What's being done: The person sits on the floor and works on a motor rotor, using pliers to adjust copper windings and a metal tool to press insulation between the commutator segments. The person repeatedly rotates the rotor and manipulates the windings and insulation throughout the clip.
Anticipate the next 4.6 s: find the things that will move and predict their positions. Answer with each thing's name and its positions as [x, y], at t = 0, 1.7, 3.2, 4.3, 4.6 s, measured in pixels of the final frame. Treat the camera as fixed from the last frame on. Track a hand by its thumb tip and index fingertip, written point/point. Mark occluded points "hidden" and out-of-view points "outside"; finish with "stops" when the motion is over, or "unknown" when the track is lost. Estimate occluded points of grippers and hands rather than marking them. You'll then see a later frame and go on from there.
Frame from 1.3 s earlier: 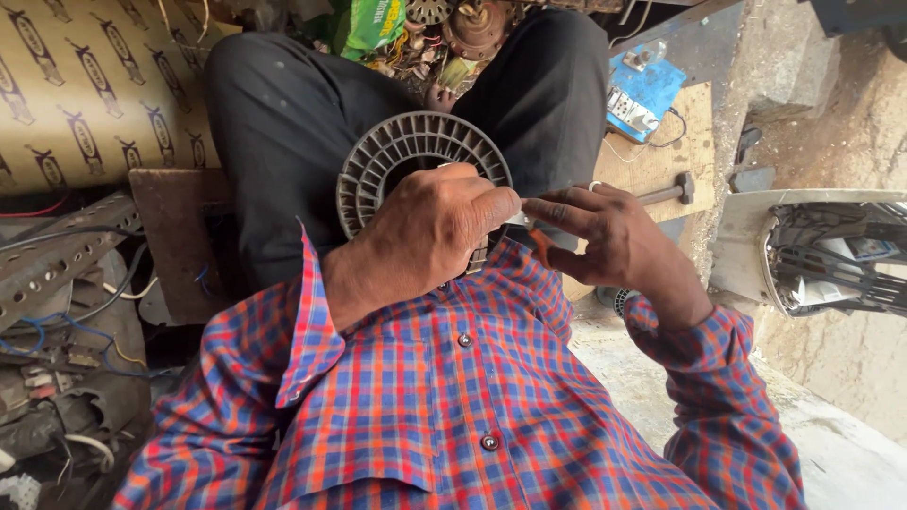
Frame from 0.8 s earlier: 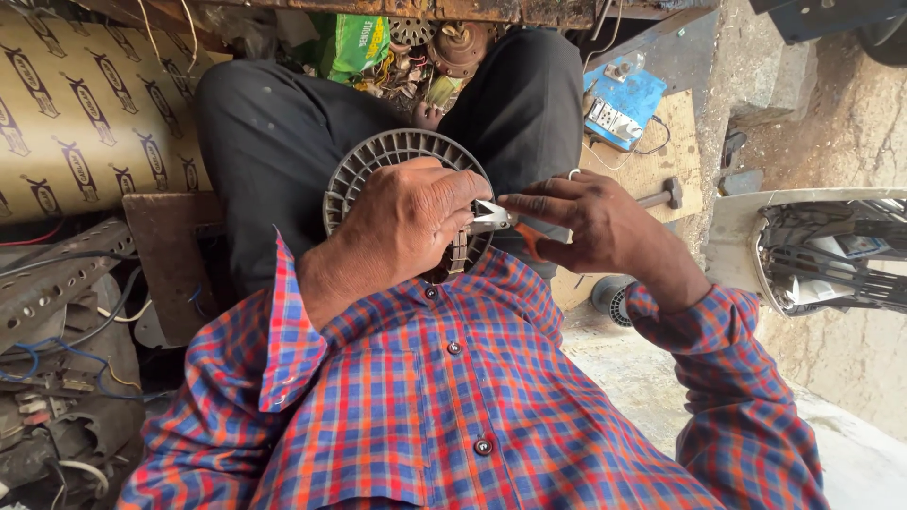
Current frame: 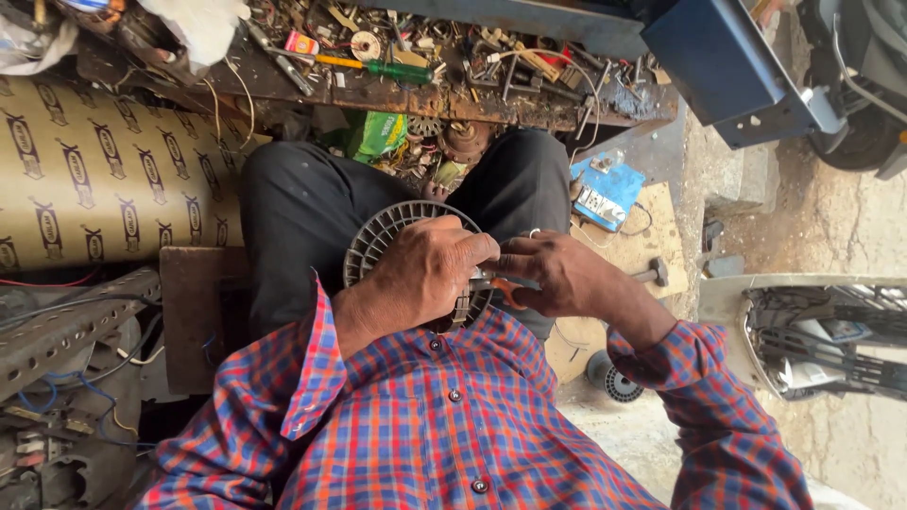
orange-handled snips: [497, 285] [564, 289] [516, 323] [529, 311] [516, 305]
left hand: [477, 264]/[486, 256] [505, 269]/[506, 124] [478, 316]/[512, 301] [443, 248]/[453, 249] [466, 287]/[457, 266]
right hand: [510, 300]/[485, 268] [550, 305]/[567, 263] [515, 335]/[512, 306] [535, 331]/[522, 287] [531, 330]/[510, 285]

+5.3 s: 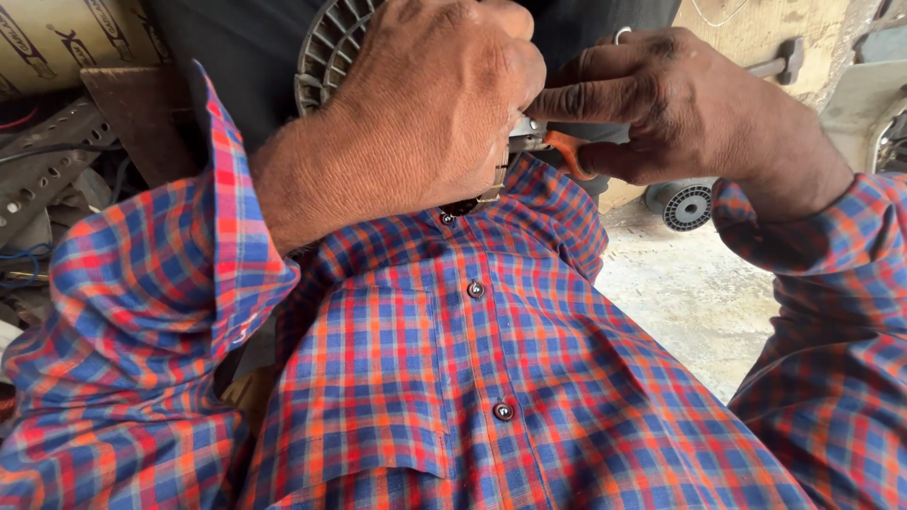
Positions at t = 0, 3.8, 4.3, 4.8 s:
copper-wound motor rotor: [482, 167] [463, 126] [441, 134] [449, 141]
left hand: [507, 111]/[499, 99] outside [323, 120]/[353, 124] [391, 128]/[400, 112]
right hand: [579, 163]/[533, 116] [454, 217]/[476, 42] [466, 169]/[440, 30] [472, 170]/[433, 42]

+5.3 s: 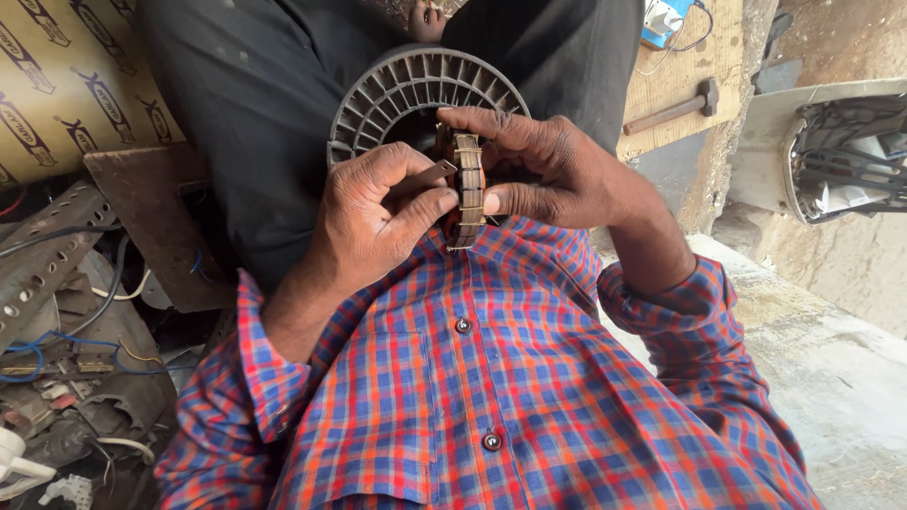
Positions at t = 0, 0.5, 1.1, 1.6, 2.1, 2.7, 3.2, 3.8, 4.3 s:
flat metal strip tool: [427, 177] [464, 213] hidden hidden [417, 180] [433, 176] [459, 193] [469, 209] hidden
left hand: [450, 185]/[436, 177] [436, 201]/[426, 213] [430, 201]/[432, 184] [431, 194]/[425, 190] [415, 190]/[413, 168] [455, 198]/[451, 187] [437, 188]/[436, 178] [430, 188]/[428, 201] [426, 194]/[430, 184]
right hand: [483, 209]/[445, 111] [485, 212]/[440, 117] [478, 207]/[436, 115] [480, 204]/[437, 113] [503, 198]/[453, 110] [491, 210]/[454, 114] [495, 209]/[448, 109] [487, 207]/[442, 114] [478, 210]/[442, 111]

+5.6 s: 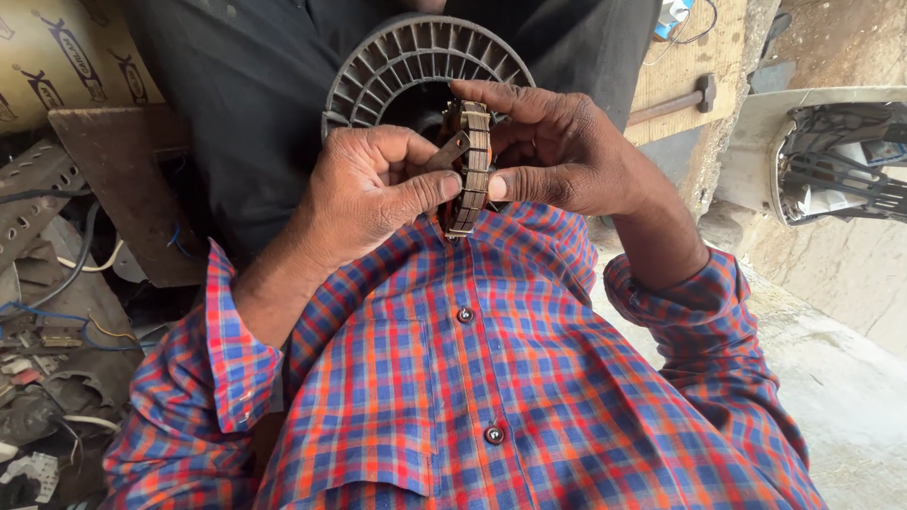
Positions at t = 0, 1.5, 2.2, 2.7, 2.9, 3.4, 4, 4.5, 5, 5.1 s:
flat metal strip tool: [445, 154] [440, 158] hidden hidden hidden [407, 140] [425, 141] [461, 170] [470, 184] [466, 180]
left hand: [452, 181]/[449, 176] [443, 186]/[436, 181] [420, 180]/[423, 168] [422, 176]/[411, 187] [425, 168]/[412, 179] [415, 163]/[415, 151] [426, 175]/[434, 160] [449, 170]/[435, 171] [432, 159]/[411, 184] [434, 158]/[416, 186]
right hand: [489, 194]/[456, 89] [476, 194]/[452, 88] [497, 175]/[451, 88] [481, 188]/[450, 89] [481, 180]/[441, 86] [491, 190]/[454, 89] [491, 203]/[470, 76] [484, 190]/[464, 94] [494, 194]/[467, 98] [488, 189]/[461, 96]

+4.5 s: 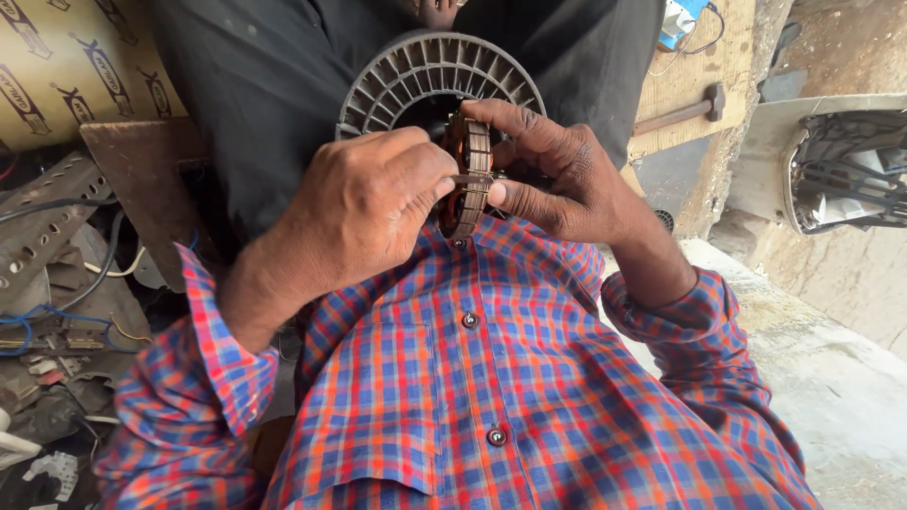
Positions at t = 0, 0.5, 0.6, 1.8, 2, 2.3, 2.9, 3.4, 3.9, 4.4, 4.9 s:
flat metal strip tool: [466, 180] [475, 193] [471, 189] [441, 161] [440, 157] [432, 169] [451, 194] [449, 193] [446, 193] [477, 208] hidden
left hand: [454, 180]/[441, 181] [437, 169]/[418, 193] [439, 168]/[422, 195] [455, 192]/[447, 193] [461, 190]/[445, 192] [456, 191]/[435, 198] [423, 187]/[430, 166] [431, 196]/[420, 211] [421, 187]/[426, 178] [437, 187]/[422, 210] [455, 183]/[433, 196]
right hand: [488, 198]/[469, 107] [498, 203]/[472, 111] [492, 198]/[466, 109] [496, 193]/[468, 106] [497, 195]/[468, 107] [486, 201]/[461, 109] [495, 201]/[458, 110] [485, 200]/[461, 101] [495, 194]/[467, 109] [497, 205]/[463, 104] [491, 218]/[462, 104]

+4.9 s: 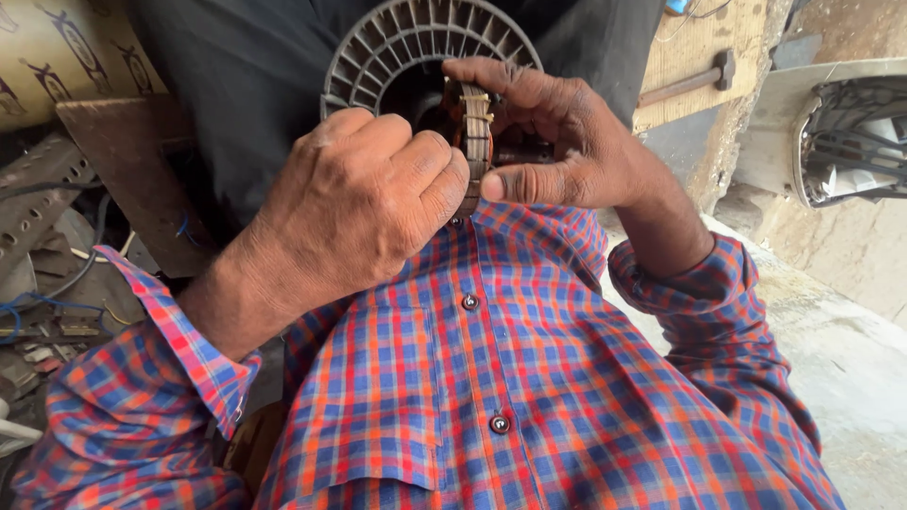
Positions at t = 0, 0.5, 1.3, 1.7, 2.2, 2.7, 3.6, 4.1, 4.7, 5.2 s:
copper-wound motor rotor: [472, 144] [467, 145] [473, 145] [468, 149] [461, 140] [463, 145] [468, 137] [458, 161] [471, 144] [469, 154]
flat metal strip tool: hidden hidden [442, 150] [429, 145] [430, 138] [452, 174] [422, 148] [439, 148] [447, 146] [479, 175]
left hand: [451, 157]/[428, 171] [439, 159]/[432, 157] [460, 176]/[453, 160] [456, 168]/[448, 157] [432, 147]/[430, 128] [420, 154]/[415, 157] [439, 167]/[433, 161] [454, 205]/[421, 173] [427, 152]/[425, 145] [450, 148]/[422, 164]
right hand: [490, 193]/[458, 70] [479, 182]/[450, 64] [505, 177]/[456, 64] [491, 181]/[470, 60] [479, 175]/[461, 55] [494, 184]/[459, 63] [491, 187]/[458, 53] [481, 205]/[459, 74] [503, 173]/[459, 56] [500, 179]/[453, 69]

